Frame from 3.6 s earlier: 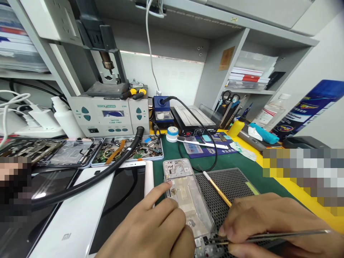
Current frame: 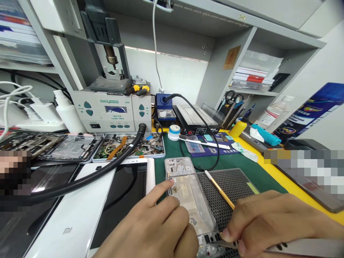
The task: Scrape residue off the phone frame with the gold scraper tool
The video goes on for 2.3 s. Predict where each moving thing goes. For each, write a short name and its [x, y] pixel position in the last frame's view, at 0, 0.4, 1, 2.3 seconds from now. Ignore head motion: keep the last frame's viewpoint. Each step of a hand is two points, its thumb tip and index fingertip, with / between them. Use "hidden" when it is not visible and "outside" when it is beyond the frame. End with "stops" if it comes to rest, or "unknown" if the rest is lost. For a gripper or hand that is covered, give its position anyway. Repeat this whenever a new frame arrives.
silver metal tweezers: [279, 248] [276, 240] [273, 230] [257, 207]

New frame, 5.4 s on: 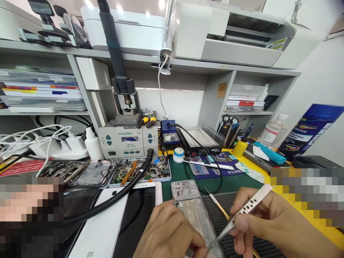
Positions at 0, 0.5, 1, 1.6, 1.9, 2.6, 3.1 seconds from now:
silver metal tweezers: [242, 213] [244, 207] [247, 213] [255, 218] [255, 219] [261, 193] [249, 200]
right hand: [230, 219]/[234, 220] [227, 212]/[240, 218] [232, 221]/[240, 220] [236, 237]/[242, 231] [236, 236]/[241, 229] [232, 199]/[241, 209] [228, 211]/[239, 229]

